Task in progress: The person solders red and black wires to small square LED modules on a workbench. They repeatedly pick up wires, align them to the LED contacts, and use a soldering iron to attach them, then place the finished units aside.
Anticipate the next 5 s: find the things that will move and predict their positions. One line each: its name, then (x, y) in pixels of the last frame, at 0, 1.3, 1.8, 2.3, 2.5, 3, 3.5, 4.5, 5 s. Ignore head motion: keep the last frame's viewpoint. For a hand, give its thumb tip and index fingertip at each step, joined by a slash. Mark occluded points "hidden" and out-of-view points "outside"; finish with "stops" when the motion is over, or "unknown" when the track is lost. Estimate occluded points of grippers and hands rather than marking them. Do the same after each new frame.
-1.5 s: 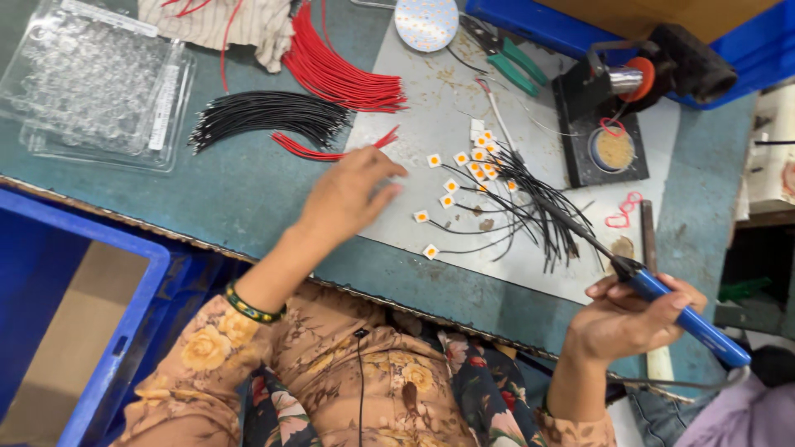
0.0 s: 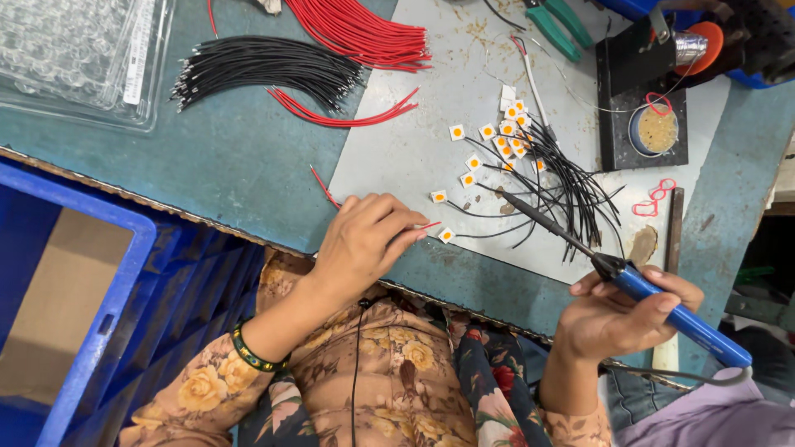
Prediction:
blue soldering iron: (631, 282) (548, 312) (540, 308) (540, 307) (537, 306) (540, 305) (539, 305) (531, 294) (528, 295)
right hand: (678, 307)/(654, 282) (557, 335)/(576, 310) (547, 329)/(565, 305) (550, 328)/(566, 305) (546, 325)/(563, 302) (550, 328)/(568, 302) (548, 327)/(566, 303) (533, 311)/(553, 287) (527, 310)/(548, 288)

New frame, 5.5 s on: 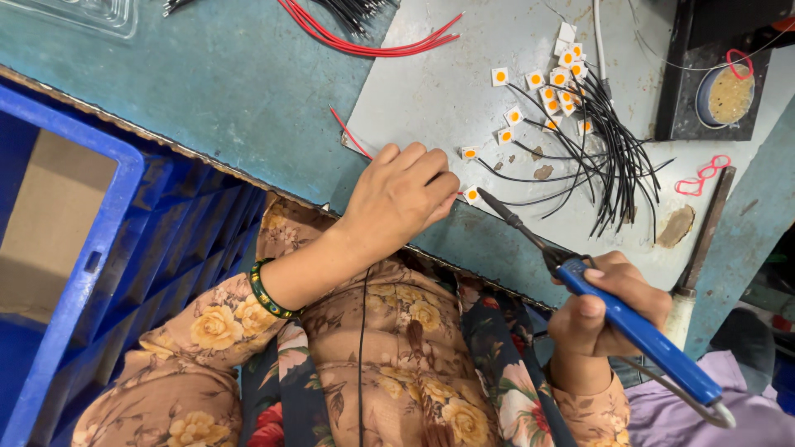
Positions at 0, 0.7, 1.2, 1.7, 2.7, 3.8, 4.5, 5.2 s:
blue soldering iron: (580, 278) (664, 285) (673, 289) (613, 252) (602, 226) (610, 230) (592, 211) (593, 212)
short red wire: (388, 169) (410, 191) stops
short red wire: hidden hidden (385, 53) (370, 115) stops
left hand: (450, 197)/(446, 190) (438, 67)/(432, 42) (458, 56)/(446, 47) (453, 156)/(453, 147) (452, 148)/(453, 139) stops
right hand: (590, 302)/(617, 274) (701, 322)/(703, 293) (710, 326)/(711, 297) (639, 276)/(642, 249) (627, 246)/(630, 222) (641, 252)/(643, 226) (618, 224)/(612, 209) (618, 225)/(611, 210)

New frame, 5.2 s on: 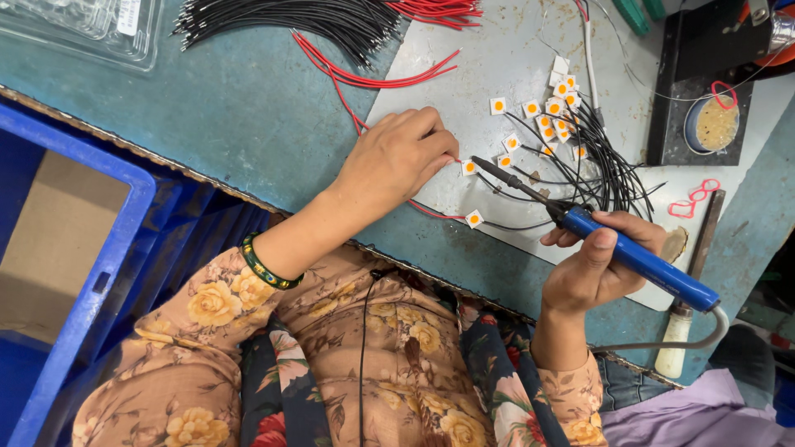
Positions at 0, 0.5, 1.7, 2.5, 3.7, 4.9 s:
blue soldering iron: (584, 225) (589, 227) (563, 229) (562, 228) (616, 253) (696, 283)
short red wire: (373, 133) (372, 133) (381, 126) (380, 126) (380, 125) (382, 183)
square LED module with black wire: (470, 166) (470, 166) (470, 166) (470, 166) (470, 166) (460, 198)
left hand: (452, 164)/(448, 156) (452, 164)/(447, 154) (445, 154)/(447, 151) (443, 156)/(448, 152) (442, 154)/(443, 152) (469, 168)/(470, 165)
right hand: (607, 237)/(602, 223) (617, 240)/(612, 227) (575, 237)/(584, 227) (576, 239)/(587, 226) (643, 276)/(653, 252) (750, 316)/(732, 294)

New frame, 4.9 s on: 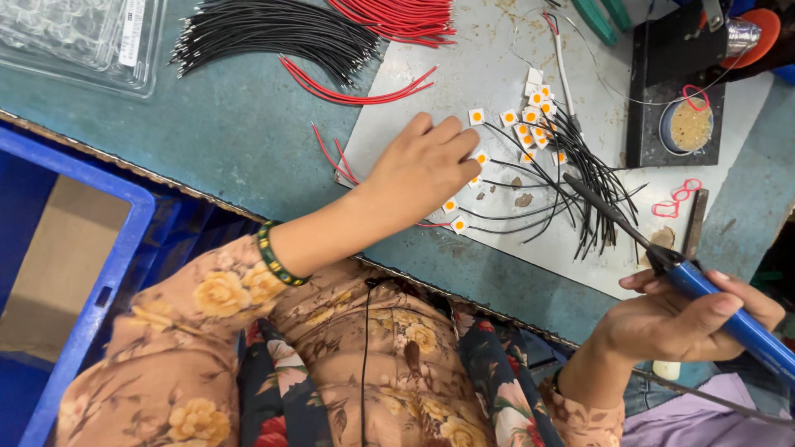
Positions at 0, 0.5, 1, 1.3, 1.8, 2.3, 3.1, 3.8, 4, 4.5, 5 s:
blue soldering iron: (686, 277) (688, 275) (625, 258) (608, 245) (599, 226) (596, 228) (591, 238) (569, 243) (564, 243) (574, 245) (574, 246)
left hand: (457, 176)/(458, 173) (418, 82)/(410, 69) (466, 179)/(461, 170) (461, 176)/(463, 167) (462, 175)/(460, 166) (457, 175)/(462, 169) (454, 175)/(460, 170) stops
right hand: (739, 305)/(724, 286) (740, 306)/(720, 281) (661, 278)/(662, 257) (639, 259)/(634, 241) (627, 231)/(618, 223) (622, 235)/(616, 227) (615, 248)/(612, 234) (583, 254)/(600, 238) (571, 258)/(592, 239) (579, 259)/(606, 243) (589, 262)/(612, 246)

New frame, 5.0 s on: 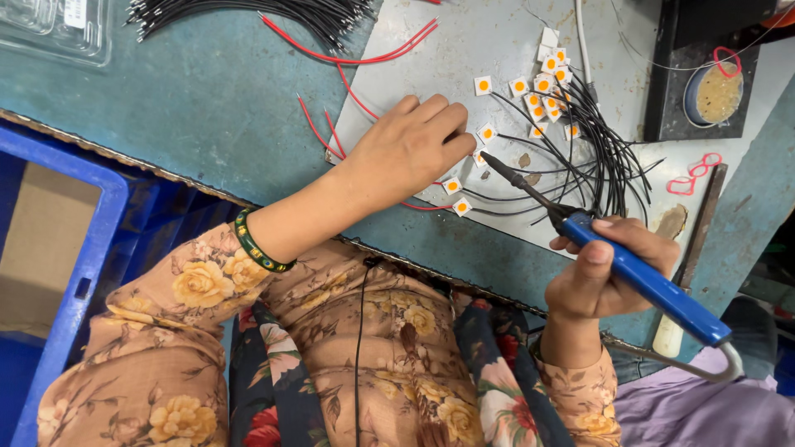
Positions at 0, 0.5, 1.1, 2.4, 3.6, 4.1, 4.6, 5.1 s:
blue soldering iron: (584, 231) (640, 247) (661, 251) (593, 198) (576, 196) (580, 198) (581, 199) (567, 198)
short red wire: (388, 125) (401, 162) stops
short red wire: hidden hidden (363, 71) (388, 117) stops
left hand: (448, 154)/(458, 144) (422, 75)/(416, 53) (430, 67)/(423, 53) (459, 141)/(456, 128) (456, 138)/(454, 128) stops
right hand: (601, 250)/(624, 231) (671, 269)/(682, 244) (697, 272)/(700, 248) (616, 212)/(627, 194) (583, 204)/(608, 186) (601, 209)/(625, 190) (599, 214)/(625, 193) (577, 210)/(603, 192)

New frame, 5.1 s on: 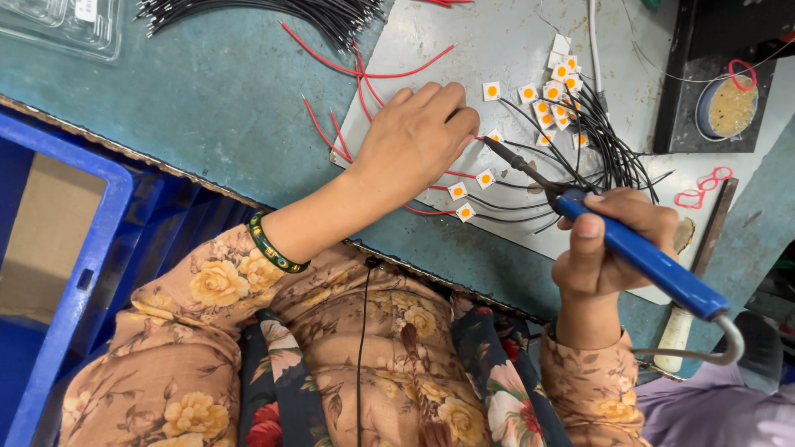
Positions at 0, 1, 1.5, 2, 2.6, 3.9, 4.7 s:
blue soldering iron: (578, 207) (614, 214) (660, 235) (676, 241) (716, 241) (736, 117) (737, 119)
short red wire: (397, 118) (398, 116) (408, 171) stops
short red wire: (366, 76) (366, 76) (366, 76) (362, 63) (415, 89) (408, 62) (405, 68)
square LED module with black wire: (492, 91) (492, 91) (492, 91) (492, 91) (476, 124) stops
left hand: (465, 137)/(464, 127) (465, 137)/(464, 127) (443, 140)/(439, 124) (439, 51)/(431, 37) (474, 112)/(479, 95) (467, 86)/(468, 73) (466, 88)/(467, 77)
right hand: (588, 220)/(613, 204) (642, 234)/(659, 210) (699, 256)/(707, 230) (716, 262)/(721, 238) (769, 265)/(762, 243) (773, 116)/(745, 122) (790, 124)/(758, 119)

